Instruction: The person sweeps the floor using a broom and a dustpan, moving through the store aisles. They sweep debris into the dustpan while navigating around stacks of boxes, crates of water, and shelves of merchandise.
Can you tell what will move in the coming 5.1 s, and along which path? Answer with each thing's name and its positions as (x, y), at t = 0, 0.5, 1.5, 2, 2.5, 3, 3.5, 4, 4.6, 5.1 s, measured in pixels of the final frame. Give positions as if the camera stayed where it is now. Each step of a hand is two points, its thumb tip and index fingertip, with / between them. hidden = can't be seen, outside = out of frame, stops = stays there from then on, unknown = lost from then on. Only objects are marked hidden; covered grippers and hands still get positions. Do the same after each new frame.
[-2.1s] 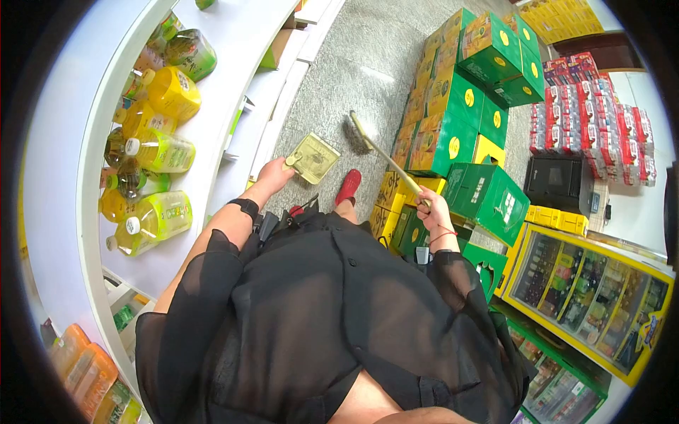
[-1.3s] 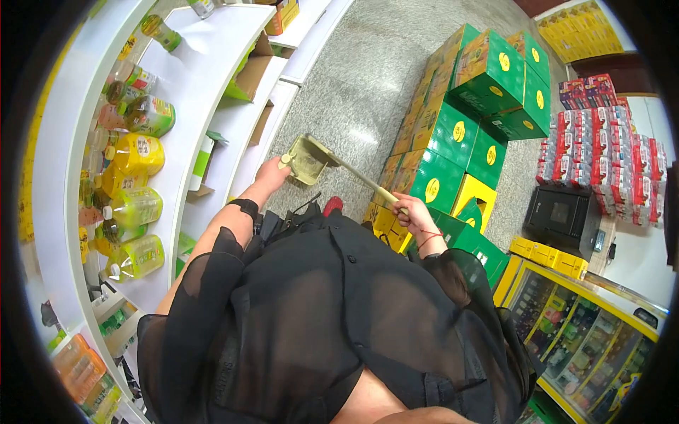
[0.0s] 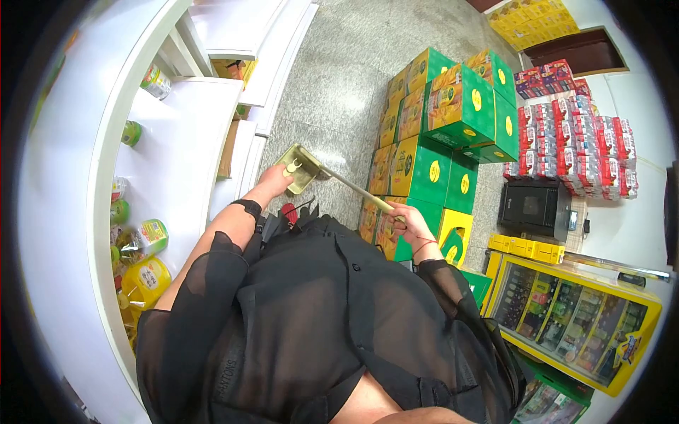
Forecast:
olive-green long-handled dustpan: (298, 170) (304, 152) (353, 89) (361, 72) (346, 43) (347, 27) (362, 15) (384, 10) (392, 10) outside
olive-green broom: (345, 181) (382, 145) (412, 79) (402, 78) (397, 53) (396, 43) (403, 20) (429, 15) (421, 9) outside
left hand: (291, 179)/(286, 172) (288, 158)/(281, 154) (337, 90)/(329, 90) (352, 77)/(345, 75) (337, 47)/(332, 47) (337, 32)/(330, 32) (353, 13)/(345, 14) (373, 7)/(365, 8) (385, 3)/(379, 6) outside
right hand: (394, 213)/(388, 203) (405, 172)/(403, 169) (442, 106)/(435, 103) (429, 99)/(424, 99) (441, 74)/(434, 76) (416, 57)/(414, 61) (438, 31)/(431, 34) (444, 27)/(440, 30) (450, 22)/(444, 25) (438, 8)/(436, 13)

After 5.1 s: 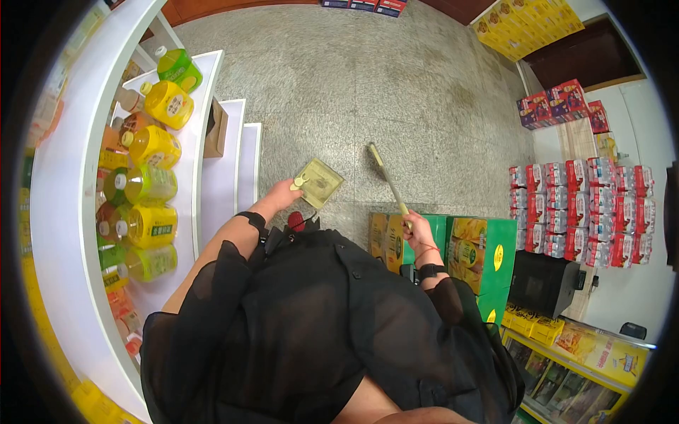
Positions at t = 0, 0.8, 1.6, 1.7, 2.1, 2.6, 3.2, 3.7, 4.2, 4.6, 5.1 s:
olive-green long-handled dustpan: (317, 183) (317, 148) (375, 121) (381, 119) (389, 98) (380, 60) (379, 46) (417, 48) (444, 66) (451, 58) (454, 41)
olive-green broom: (389, 182) (371, 159) (432, 133) (427, 132) (427, 122) (434, 89) (412, 65) (471, 83) (471, 82) (481, 87) (489, 85)
left hand: (302, 194)/(295, 188) (301, 150)/(296, 146) (361, 120)/(353, 118) (368, 119)/(360, 116) (377, 95)/(372, 93) (366, 58)/(362, 59) (369, 44)/(365, 44) (407, 44)/(401, 45) (434, 60)/(427, 59) (446, 54)/(441, 53) (446, 37)/(443, 37)
right hand: (406, 217)/(406, 209) (419, 183)/(412, 179) (446, 157)/(443, 156) (446, 158)/(443, 158) (460, 149)/(453, 149) (439, 103)/(439, 106) (439, 83)/(434, 88) (482, 99)/(479, 101) (491, 100)/(484, 103) (505, 110)/(499, 113) (497, 95)/(495, 96)

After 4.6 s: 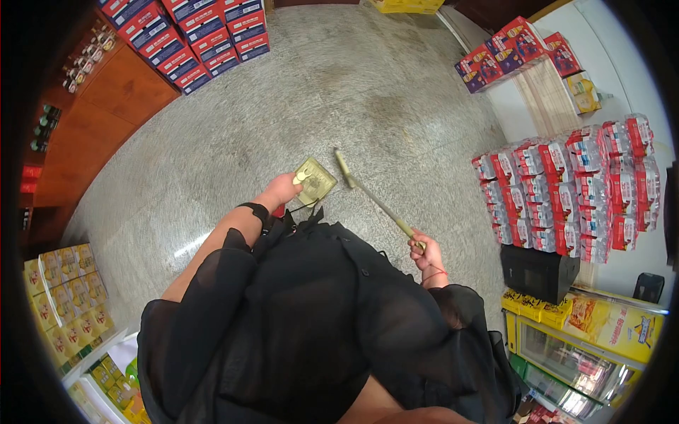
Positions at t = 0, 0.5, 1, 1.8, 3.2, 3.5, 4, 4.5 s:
olive-green long-handled dustpan: (313, 182) (310, 128) (303, 104) (364, 90) (419, 71) (416, 57) (426, 57) (456, 74)
olive-green broom: (375, 200) (391, 172) (335, 124) (428, 130) (445, 100) (440, 84) (470, 104) (483, 105)
left hand: (300, 188)/(296, 181) (294, 135)/(293, 130) (293, 108)/(291, 106) (349, 91)/(345, 90) (410, 67)/(407, 67) (408, 57)/(405, 57) (418, 54)/(415, 54) (448, 69)/(443, 68)
right hand: (416, 236)/(411, 228) (404, 192)/(403, 194) (359, 150)/(362, 152) (439, 151)/(437, 152) (459, 118)/(455, 124) (459, 100)/(455, 108) (479, 120)/(476, 123) (490, 123)/(486, 125)

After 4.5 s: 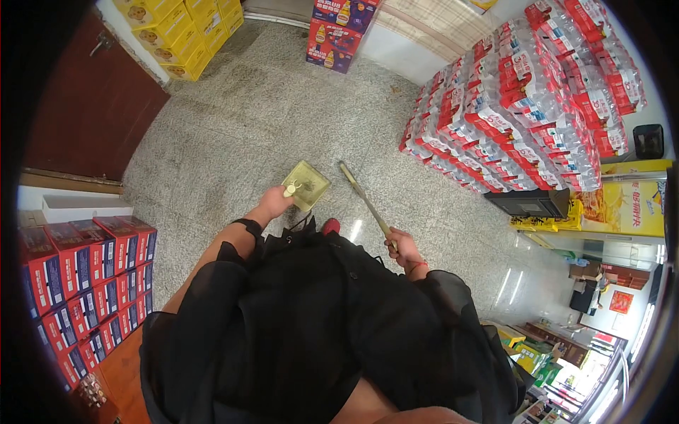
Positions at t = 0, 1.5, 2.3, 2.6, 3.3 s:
olive-green long-handled dustpan: (306, 185) (295, 101) (307, 77) (332, 66) (368, 49)
olive-green broom: (367, 202) (337, 118) (385, 98) (375, 82) (415, 63)
left hand: (293, 199)/(287, 194) (289, 108)/(286, 105) (294, 79)/(291, 79) (320, 68)/(316, 68) (360, 51)/(353, 52)
right hand: (389, 236)/(387, 230) (367, 140)/(366, 139) (397, 115)/(398, 119) (402, 102)/(398, 105) (431, 80)/(427, 81)

